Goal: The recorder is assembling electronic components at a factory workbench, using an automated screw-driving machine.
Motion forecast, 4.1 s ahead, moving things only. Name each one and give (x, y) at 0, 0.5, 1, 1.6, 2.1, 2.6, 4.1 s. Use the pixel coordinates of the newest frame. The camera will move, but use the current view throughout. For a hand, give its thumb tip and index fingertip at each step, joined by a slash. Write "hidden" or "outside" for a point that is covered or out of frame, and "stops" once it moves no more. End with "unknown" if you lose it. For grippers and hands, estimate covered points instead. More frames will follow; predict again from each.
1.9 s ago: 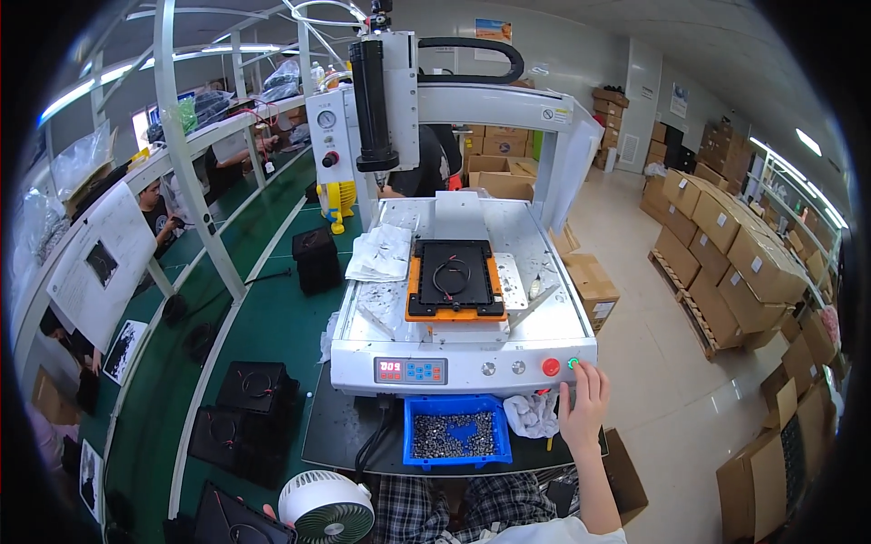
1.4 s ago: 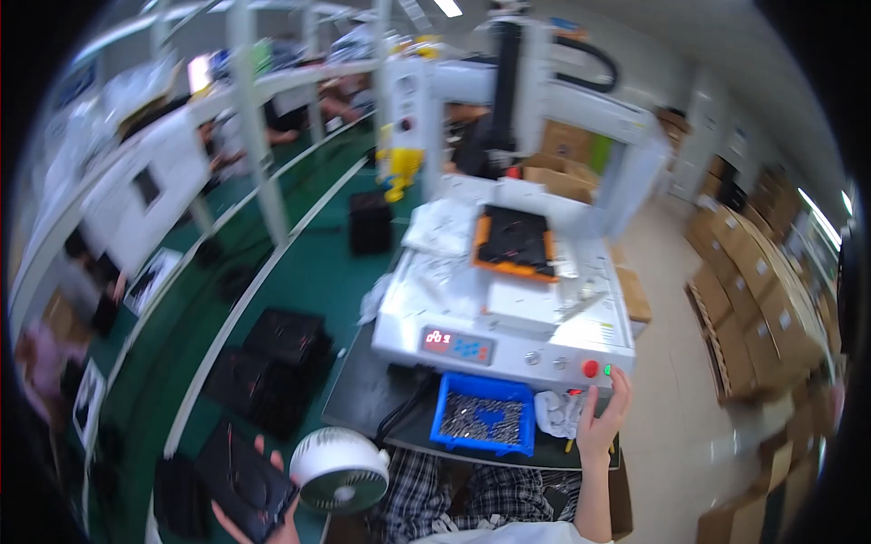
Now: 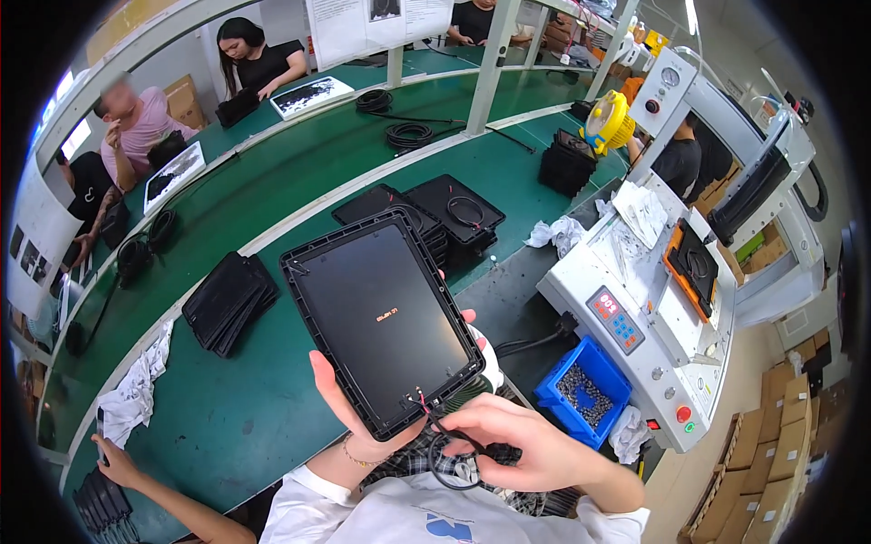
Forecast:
black plastic panel with cable: (382, 322) (413, 339) (407, 343) (406, 356) (404, 360) (225, 420) hidden
left hand: (307, 342)/(406, 271) (343, 381)/(448, 299) (373, 408)/(436, 303) (401, 415)/(446, 313) (377, 419)/(438, 329) (193, 451)/(211, 415) (346, 345)/(348, 334)
right hand: (477, 461)/(441, 421) (470, 432)/(467, 427) (466, 427)/(463, 426) (470, 430)/(462, 421) (466, 428)/(470, 422) (440, 449)/(430, 422) (532, 432)/(521, 425)

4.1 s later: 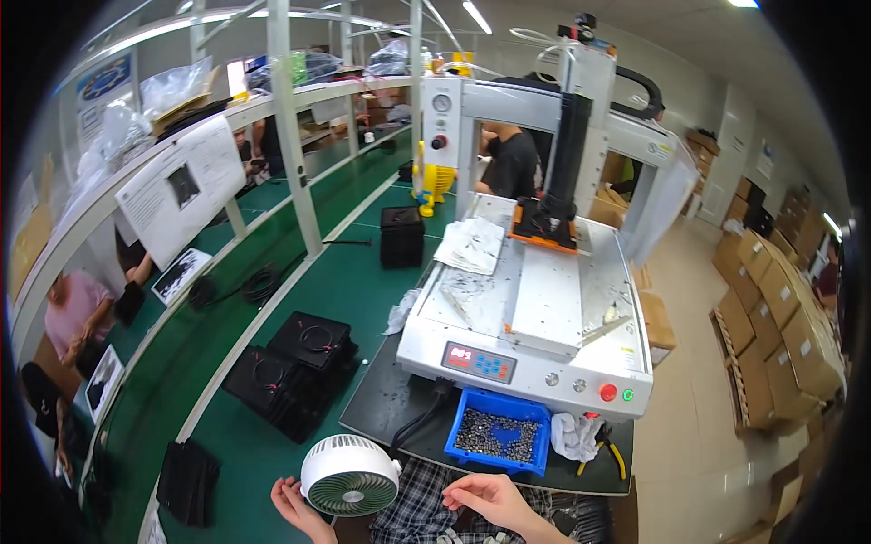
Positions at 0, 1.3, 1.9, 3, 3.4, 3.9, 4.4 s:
black plastic panel with cable: (310, 339) (302, 338) (298, 308) (494, 407) (554, 403) (657, 400) (697, 397)
left hand: (283, 485)/(282, 476) (294, 489)/(293, 481) (292, 489)/(292, 481) (283, 489)/(282, 482) (203, 429)/(209, 409) (458, 245)/(448, 255) (505, 235)/(491, 240)
right hand: (456, 491)/(446, 490) (319, 370)/(320, 312) (308, 349)/(323, 285) (507, 469)/(538, 358) (547, 466)/(586, 357) (622, 460)/(668, 369) (656, 456)/(700, 380)

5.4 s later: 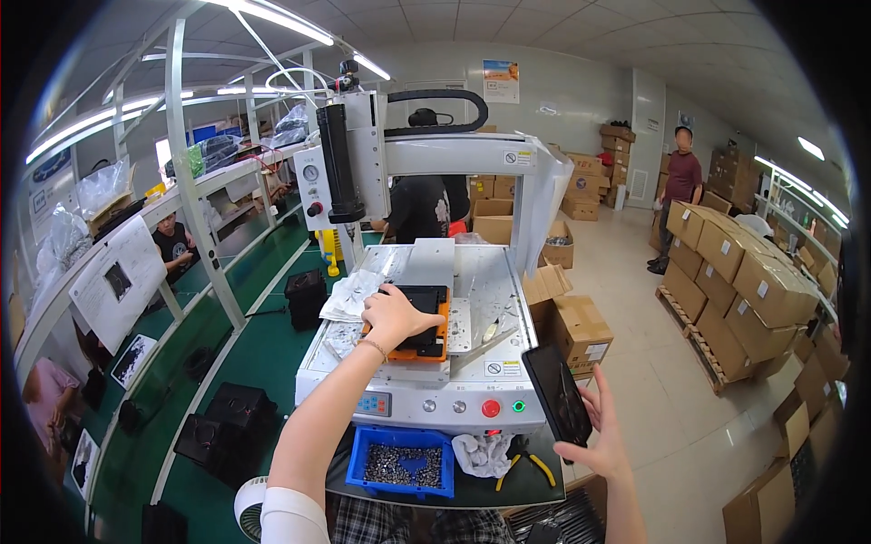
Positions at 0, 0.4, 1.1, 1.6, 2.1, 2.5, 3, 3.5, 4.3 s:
black plastic panel with cable: (412, 314) (319, 299) (262, 366) (265, 387) (284, 405) (317, 433) (279, 451) (281, 494) (203, 474)
black plastic panel with cable: (558, 397) (423, 308) (396, 316) (371, 306) stops
left hand: (440, 322)/(379, 287) (346, 295)/(289, 281) (277, 375)/(229, 333) (279, 402)/(234, 350) (299, 422)/(250, 366) (333, 465)/(277, 393) (226, 437)/(267, 431) (246, 481)/(312, 466) (173, 506)/(215, 437)
right hand: (554, 447)/(599, 366) (405, 338)/(461, 282) (382, 319)/(428, 281) (521, 429)/(529, 405) (512, 428)/(523, 407) (367, 441)/(349, 440) (339, 425)/(323, 435) (283, 495)/(270, 487) (314, 535)/(288, 524)

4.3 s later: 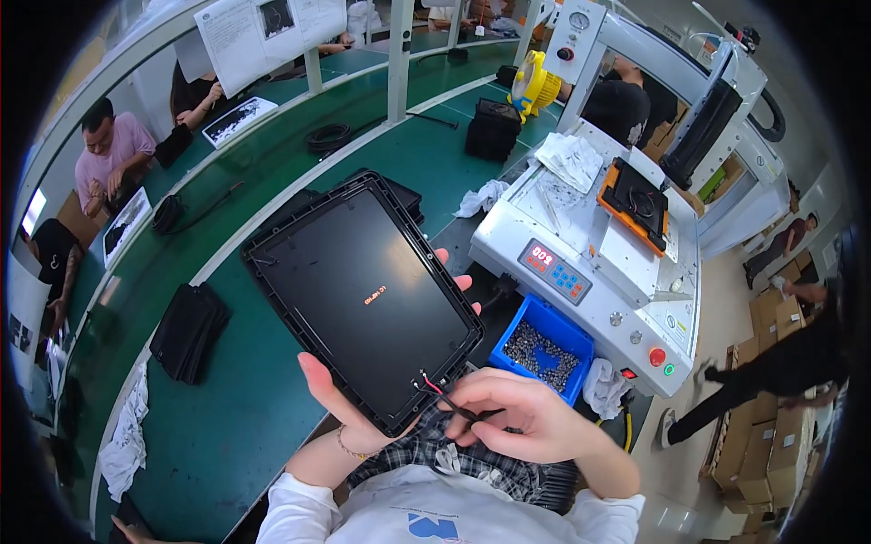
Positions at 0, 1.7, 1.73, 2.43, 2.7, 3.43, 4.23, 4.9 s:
black plastic panel with cable: (363, 302) (415, 331) (415, 331) (410, 336) (355, 347) (174, 456) (177, 440) hidden
black plastic panel with cable: (288, 211) (288, 211) (288, 211) (288, 211) (288, 211) (288, 211) (288, 211) (365, 267)
left hand: (275, 350)/(401, 243) (395, 376)/(466, 292) (396, 376)/(467, 293) (409, 382)/(472, 300) (297, 384)/(376, 300) (164, 476)/(174, 468) (254, 248)/(261, 256) (255, 231)/(257, 227)
right hand: (478, 430)/(448, 406) (470, 417)/(468, 415) (471, 416)/(469, 413) (467, 412)/(468, 417) (468, 423)/(445, 396) (452, 416)/(451, 415) (483, 422)/(476, 418) (479, 415)/(474, 412)

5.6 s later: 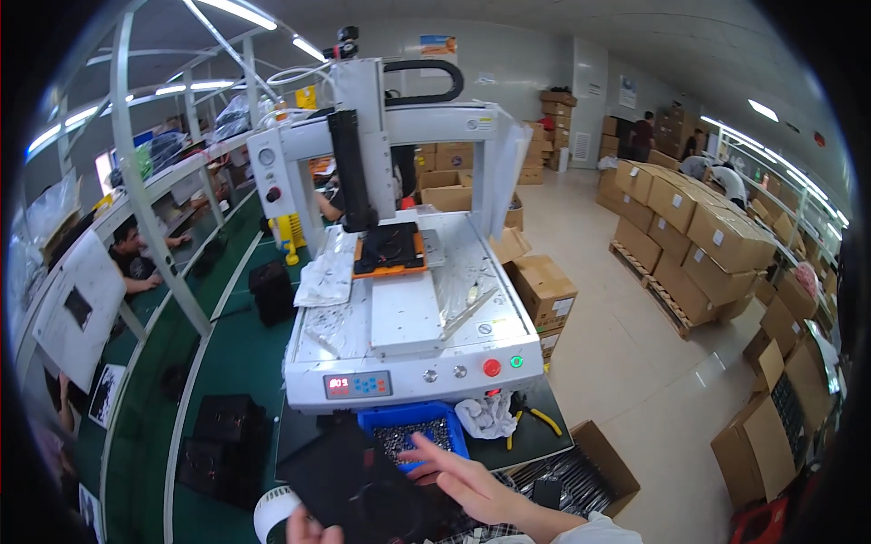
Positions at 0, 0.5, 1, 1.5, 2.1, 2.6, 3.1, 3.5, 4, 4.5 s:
black plastic panel with cable: (389, 248) (389, 248) (389, 248) (389, 248) (389, 248) (389, 293) (391, 291) (370, 267) (207, 364) (192, 441)
black plastic panel with cable: (351, 486) (420, 483) (428, 479) (500, 435) (544, 420) (543, 426) (544, 436) (524, 352) (397, 285) (402, 286)
left hand: (336, 528)/(309, 496) (434, 520)/(384, 483) (370, 526)/(360, 492) (331, 304)/(332, 306) (353, 269)/(349, 273) (412, 280)/(353, 277) (420, 291)/(354, 266) (398, 260)/(334, 266) (229, 384)/(163, 360) (218, 460)/(151, 430)
right hand: (436, 479)/(421, 435) (442, 542)/(458, 437) (450, 530)/(470, 429) (511, 483)/(534, 396) (551, 448)/(571, 380) (549, 455)/(570, 385) (549, 460)/(576, 390) (516, 397)/(555, 314) (361, 306)/(394, 249) (358, 299)/(386, 256)

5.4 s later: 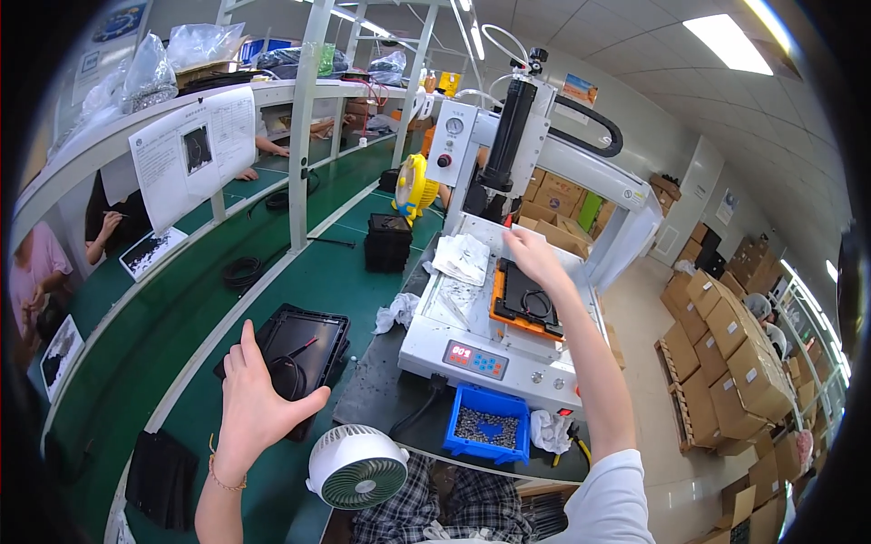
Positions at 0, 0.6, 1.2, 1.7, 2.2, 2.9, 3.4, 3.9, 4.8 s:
black plastic panel with cable: (295, 364) (241, 381) (246, 380) (241, 386) (253, 400) (255, 406) (253, 401) (269, 387) (346, 397)
stained white wiping cloth: (461, 258) (457, 253) (455, 240) (472, 209) (477, 206) (461, 248) (455, 251) (472, 252) (478, 263)
left hand: (318, 392)/(244, 325) (268, 413)/(188, 349) (270, 413)/(190, 348) (263, 420)/(187, 359) (275, 430)/(197, 368) (278, 437)/(203, 383) (273, 432)/(200, 380) (288, 422)/(209, 363) (365, 437)/(281, 372)
right hand: (505, 239)/(514, 246) (471, 265)/(471, 268) (474, 228)/(481, 233) (482, 220)/(483, 214) (490, 216)/(493, 212) (478, 253)/(476, 255) (478, 245)/(488, 241) (503, 246)/(502, 244) (398, 418)/(374, 409)

